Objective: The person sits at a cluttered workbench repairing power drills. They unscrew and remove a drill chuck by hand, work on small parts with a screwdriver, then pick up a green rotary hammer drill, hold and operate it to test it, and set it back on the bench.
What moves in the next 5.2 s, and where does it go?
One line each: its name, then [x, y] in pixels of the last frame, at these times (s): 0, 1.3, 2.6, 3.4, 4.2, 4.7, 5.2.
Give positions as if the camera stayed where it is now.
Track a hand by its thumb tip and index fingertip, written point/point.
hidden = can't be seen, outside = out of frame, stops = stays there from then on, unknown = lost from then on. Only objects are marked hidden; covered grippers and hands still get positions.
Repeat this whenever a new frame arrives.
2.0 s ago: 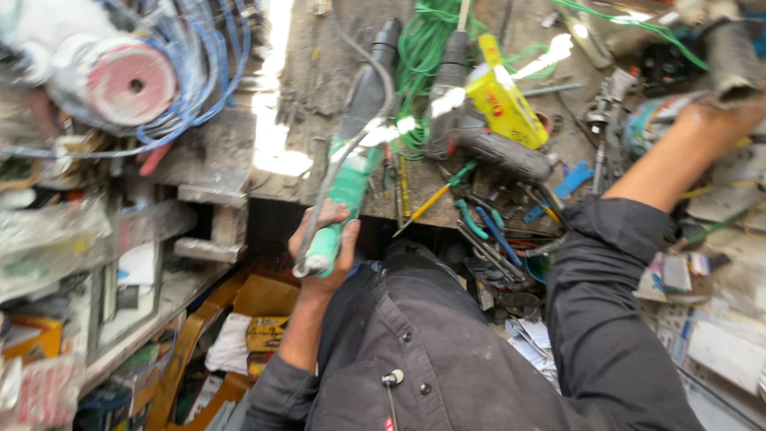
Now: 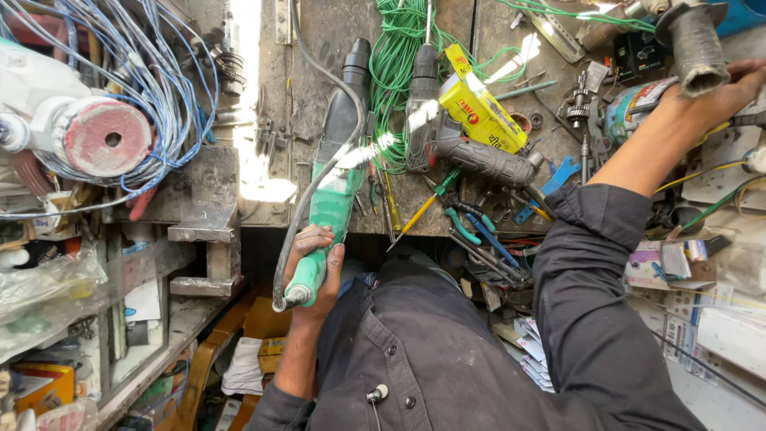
green and grey rotary hammer drill: [339, 165] [329, 170] [329, 166] [325, 165] [364, 226] [385, 237] [387, 248]
left hand: [340, 246]/[330, 242] [337, 241]/[324, 245] [311, 235]/[298, 235] [317, 238]/[304, 237] [272, 298]/[266, 292] [277, 300]/[282, 295] [289, 307]/[291, 299]
right hand: outside [372, 141]/[382, 107] [363, 120]/[366, 100] [354, 119]/[340, 123] [435, 155]/[399, 141] [477, 189]/[435, 164] [516, 190]/[432, 165]

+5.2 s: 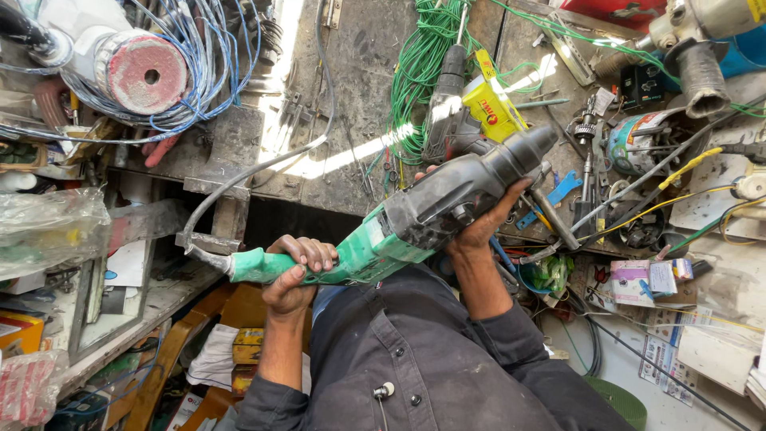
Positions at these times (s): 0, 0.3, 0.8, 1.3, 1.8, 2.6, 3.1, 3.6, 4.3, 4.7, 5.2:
green and grey rotary hammer drill: [403, 224] [402, 226] [405, 233] [413, 234] stops
left hand: [299, 270]/[300, 264] [296, 267]/[297, 262] [312, 268]/[310, 264] [322, 271]/[319, 268] [324, 273]/[323, 263] [333, 278]/[328, 275] [342, 280]/[339, 274] [310, 240]/[313, 242] [314, 220]/[315, 222] [312, 221]/[312, 225] [309, 223]/[310, 229]
right hand: [532, 182]/[454, 152] [532, 193]/[456, 163] [531, 196]/[469, 170] [503, 195]/[472, 191] [492, 207]/[472, 192] [475, 189]/[469, 192] [485, 189]/[475, 191] [542, 205]/[477, 165] [538, 211]/[481, 167] [534, 210]/[474, 170] [530, 211]/[469, 173]

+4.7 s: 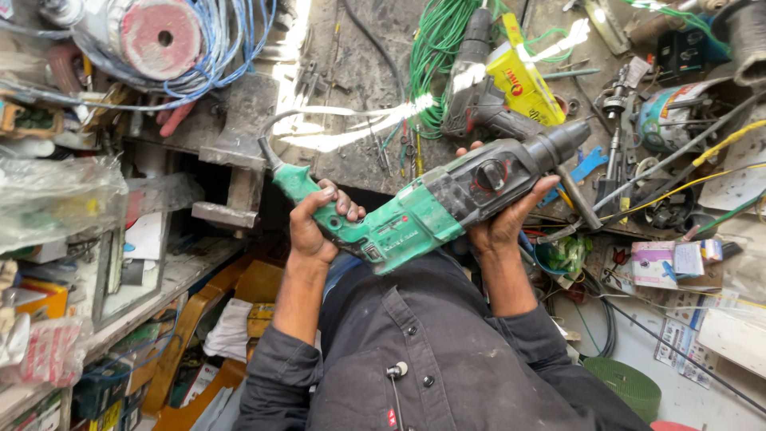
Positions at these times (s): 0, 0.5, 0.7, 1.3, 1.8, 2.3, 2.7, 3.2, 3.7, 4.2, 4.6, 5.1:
left hand: [328, 192]/[328, 197] [325, 194]/[325, 201] [326, 195]/[327, 201] [327, 196]/[327, 203] [327, 195]/[328, 203] [335, 199]/[339, 197] [338, 198]/[344, 196] [339, 198]/[343, 195] stops

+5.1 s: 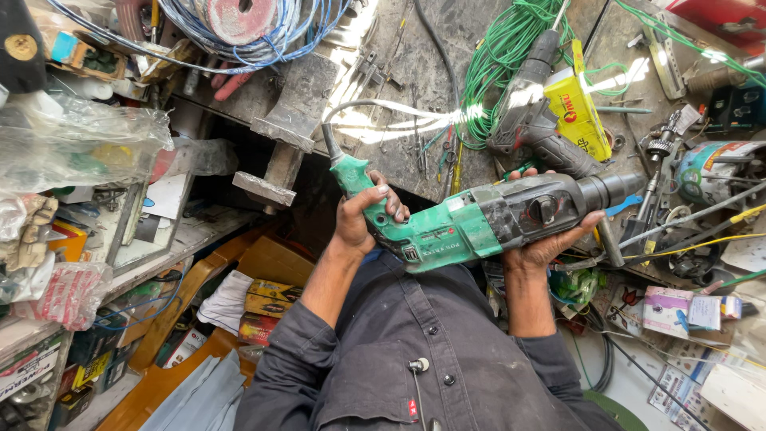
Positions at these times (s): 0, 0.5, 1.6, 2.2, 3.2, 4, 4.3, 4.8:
green and grey rotary hammer drill: [480, 221] [479, 223] [481, 221] [511, 211] hidden [492, 141] [489, 140] [472, 135]
left hand: [381, 190]/[382, 187] [381, 193]/[381, 188] [381, 191]/[385, 182] [402, 157]/[408, 149] [339, 267]/[331, 256] [483, 188]/[463, 103] [486, 176]/[469, 100] [466, 170]/[452, 95]
right hand: [604, 219]/[550, 172] [604, 219]/[549, 173] [611, 226]/[554, 171] [645, 250]/[625, 168] unknown

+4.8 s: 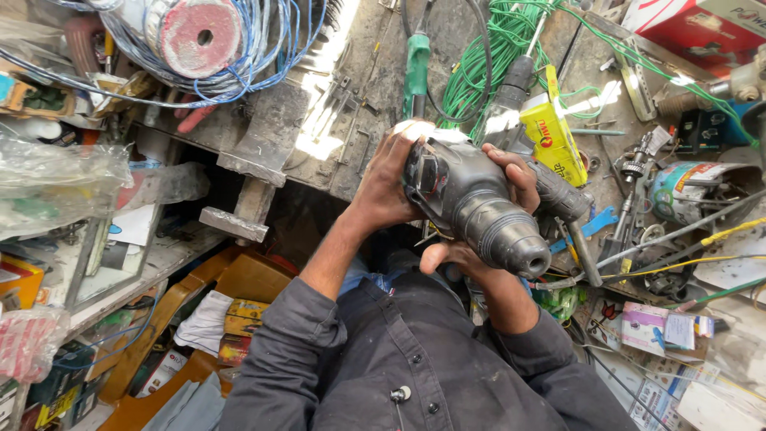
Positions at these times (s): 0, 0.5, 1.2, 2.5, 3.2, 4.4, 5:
green and grey rotary hammer drill: [445, 171] [442, 183] [417, 189] [443, 175] [419, 131] [362, 181] [372, 172]
left hand: [442, 200]/[425, 128] [446, 214]/[432, 138] [416, 226]/[410, 155] [440, 202]/[438, 134] [432, 140]/[398, 105] [227, 319]/[211, 290] [275, 281]/[260, 260]
right hand: [423, 273]/[518, 166] [422, 260]/[510, 200] [400, 272]/[505, 218] [429, 225]/[501, 156] [420, 197]/[376, 138] [373, 217]/[327, 180] [373, 207]/[336, 180]

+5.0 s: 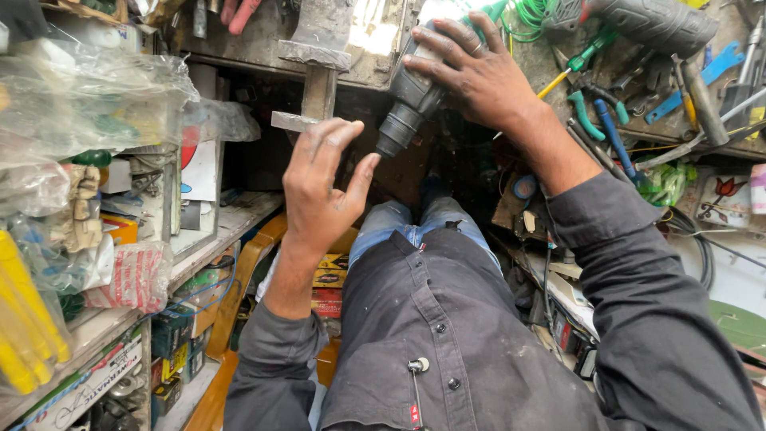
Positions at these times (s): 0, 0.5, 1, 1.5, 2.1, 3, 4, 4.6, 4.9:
green and grey rotary hammer drill: [443, 42] [437, 44] [442, 38] [440, 34] [454, 20] [442, 33] [443, 28] [437, 35] [435, 38]
left hand: [371, 156]/[355, 124] [348, 88]/[336, 69] [344, 75]/[330, 53] [343, 78]/[328, 55] [341, 78]/[327, 55] [344, 76]/[328, 53] stops

